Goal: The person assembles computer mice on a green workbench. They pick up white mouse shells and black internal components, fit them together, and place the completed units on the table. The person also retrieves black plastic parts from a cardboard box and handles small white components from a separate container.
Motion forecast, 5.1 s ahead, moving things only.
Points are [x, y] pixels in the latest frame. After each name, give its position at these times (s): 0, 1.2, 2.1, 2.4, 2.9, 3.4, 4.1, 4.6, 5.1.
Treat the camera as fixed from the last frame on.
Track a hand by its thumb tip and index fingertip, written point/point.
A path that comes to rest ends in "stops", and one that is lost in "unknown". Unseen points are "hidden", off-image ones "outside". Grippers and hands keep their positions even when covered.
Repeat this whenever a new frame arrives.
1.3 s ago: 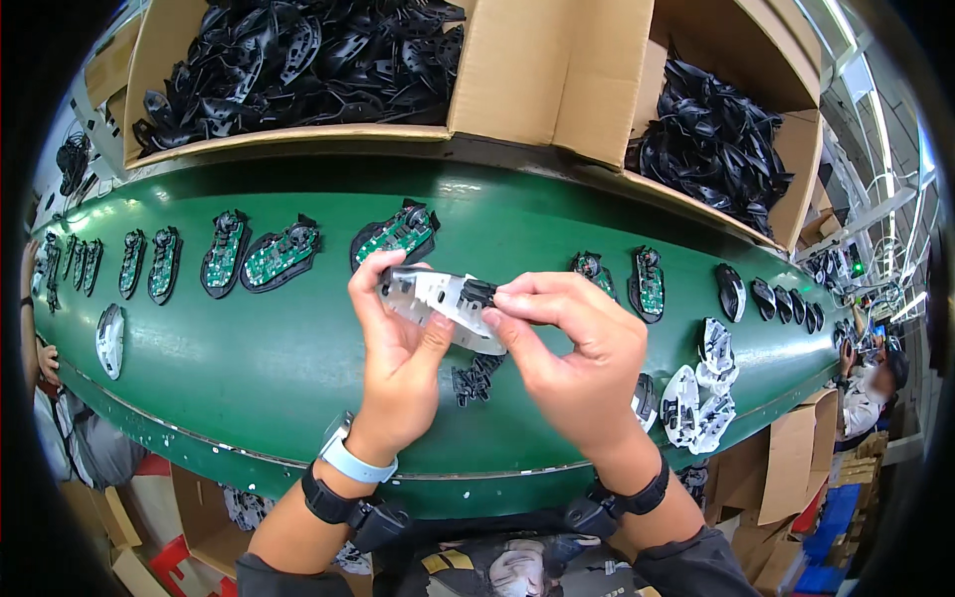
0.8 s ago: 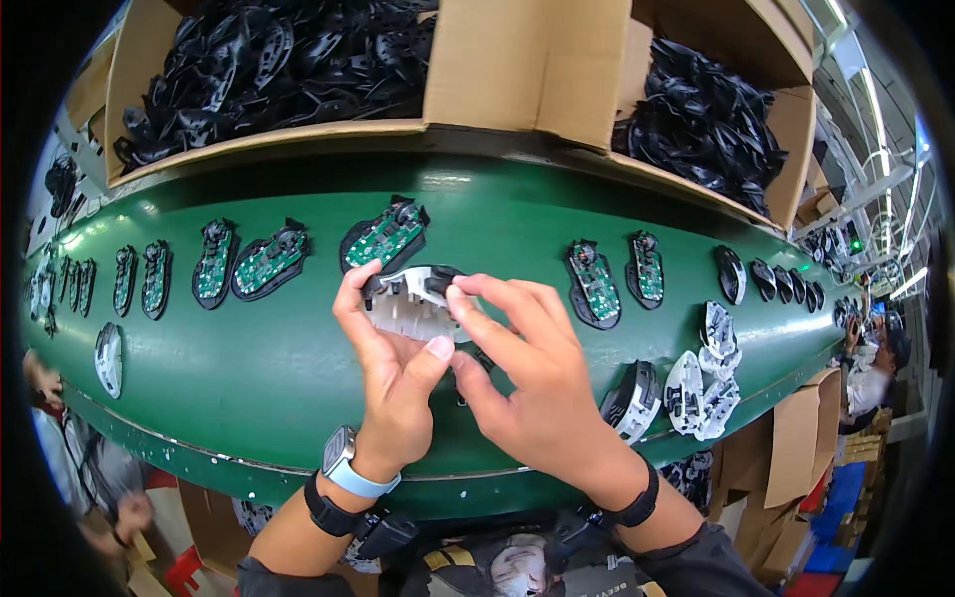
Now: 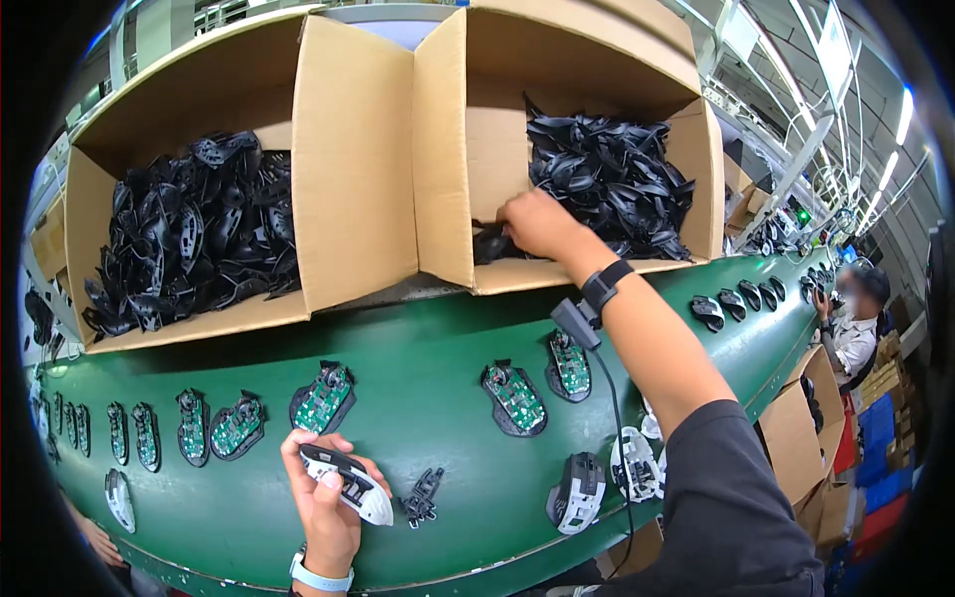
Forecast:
white mouse shell with black top: [346, 482] [430, 581] [404, 585] [404, 573] [385, 564] [414, 526] [337, 571] outside [274, 451]
small black side-button piece: [355, 487] [452, 573] hidden hidden hidden hidden hidden hidden hidden
curved black side panel: hidden [506, 556] outside [471, 565] [436, 549] [459, 537] hidden hidden hidden
small black side-button piece: hidden hidden hidden hidden hidden hidden [336, 484] [336, 484] [346, 444]
left hand: [333, 471]/[311, 431] [436, 569]/[389, 512] [356, 550]/[392, 514] [360, 549]/[389, 500] [347, 552]/[358, 488] outside/[391, 541] [302, 590]/[303, 527] outside [271, 462]/[243, 376]
right hand: [513, 226]/[507, 222] [530, 566]/[519, 551] [500, 595]/[494, 588] outside/[476, 571] [457, 587]/[431, 557] [456, 582]/[429, 536] outside/[331, 557] outside/[380, 577] [352, 450]/[360, 435]

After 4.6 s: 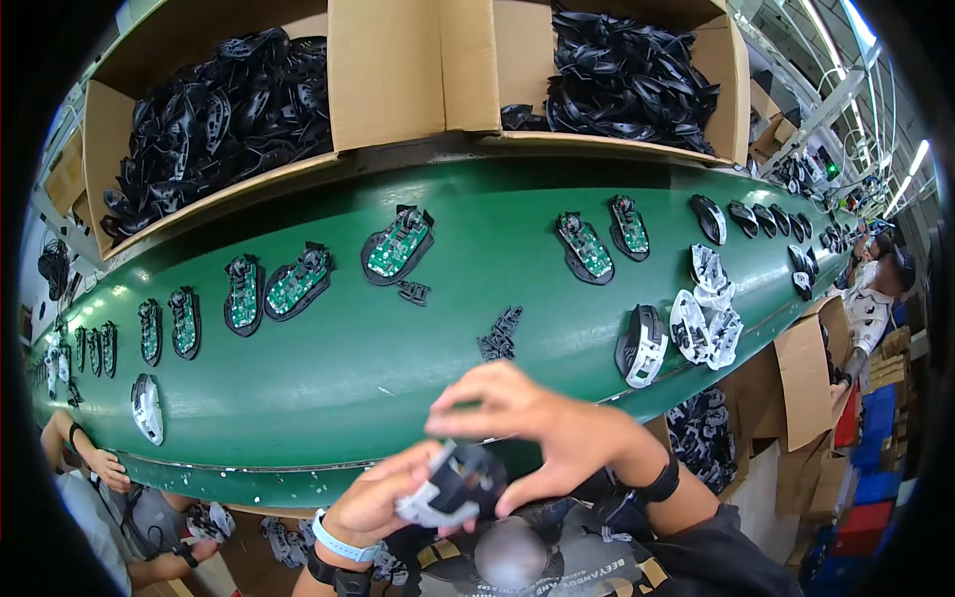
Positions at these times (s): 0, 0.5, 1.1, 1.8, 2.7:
white mouse shell with black top: [452, 485] [336, 281] [322, 293] [290, 296] [388, 286]
small black side-button piece: [413, 293] [402, 280] [275, 282] hidden hidden
left hand: [416, 464]/[455, 474] [335, 285]/[306, 210] [358, 307]/[292, 244] [277, 281]/[250, 259] [417, 284]/[363, 216]
right hand: [490, 485]/[447, 416] [411, 294]/[419, 281] [352, 284]/[363, 274] [288, 149]/[292, 147] [429, 261]/[417, 242]

